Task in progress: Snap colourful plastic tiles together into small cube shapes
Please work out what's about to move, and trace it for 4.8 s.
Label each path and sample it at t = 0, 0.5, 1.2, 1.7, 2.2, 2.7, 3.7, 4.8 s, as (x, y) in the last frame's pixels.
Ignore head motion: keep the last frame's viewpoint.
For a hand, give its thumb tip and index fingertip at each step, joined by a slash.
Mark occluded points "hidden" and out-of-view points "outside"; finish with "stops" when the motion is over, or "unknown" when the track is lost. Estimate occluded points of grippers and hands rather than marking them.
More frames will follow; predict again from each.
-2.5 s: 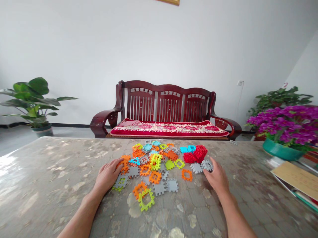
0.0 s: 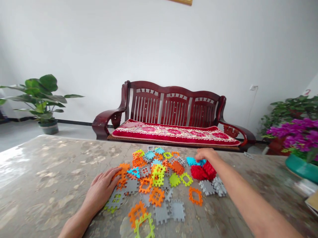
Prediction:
stack of blue frame tiles: (202, 161) (202, 163) (201, 163) (200, 162) (199, 161) (195, 155) hidden (197, 155)
stack of solid blue tiles: (191, 161) (191, 161) (191, 161) (191, 161) (191, 161) (191, 161) (187, 155) (188, 155)
right hand: (197, 160)/(198, 156) (199, 166)/(197, 162) (199, 167)/(197, 164) (198, 166)/(197, 163) (194, 162)/(194, 157) (196, 161)/(188, 151) (191, 155)/(186, 151) (199, 183)/(197, 183)

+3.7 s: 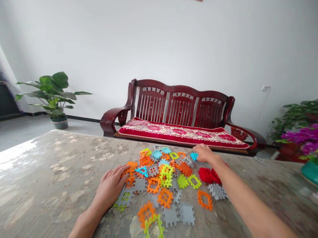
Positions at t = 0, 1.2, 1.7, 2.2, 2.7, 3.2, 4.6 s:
short stack of red tiles: (205, 175) (205, 175) (203, 169) (201, 165) stops
tall stack of red tiles: (216, 176) (216, 176) (216, 176) (216, 176) (216, 176) (216, 176) (223, 170)
stack of grey frame tiles: (236, 195) (236, 195) (236, 195) (236, 195) (235, 193) (234, 192) (226, 185)
right hand: (199, 157)/(193, 152) (208, 186)/(205, 186) (206, 182)/(206, 184) (202, 175)/(201, 176) (218, 184)/(213, 177) (230, 198)/(240, 181) (225, 190)/(227, 177)

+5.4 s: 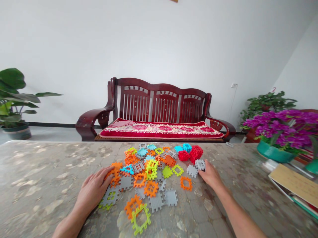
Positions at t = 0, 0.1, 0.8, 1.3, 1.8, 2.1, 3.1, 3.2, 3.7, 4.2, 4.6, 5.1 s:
stack of solid grey tiles: (192, 171) (192, 170) (191, 170) (191, 170) (191, 170) (191, 170) (188, 166) (188, 165) (187, 167) stops
right hand: (201, 169)/(204, 160) (201, 169)/(203, 160) (200, 167)/(202, 158) (204, 170)/(206, 159) (200, 165)/(206, 159) (203, 167)/(206, 156) (188, 168)/(193, 162) (190, 166)/(193, 162) (192, 165)/(190, 162) (190, 167)/(186, 163) (179, 174)/(175, 173) (169, 207)/(165, 188)

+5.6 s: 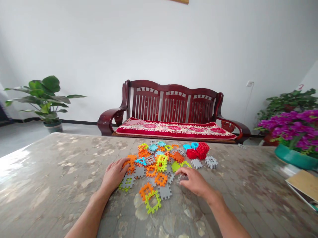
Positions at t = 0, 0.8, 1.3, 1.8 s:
solid grey square tile: (183, 178) (194, 164) (196, 161) (196, 162)
right hand: (183, 182)/(177, 175) (194, 171)/(193, 165) (196, 166)/(196, 160) (196, 165)/(198, 158)

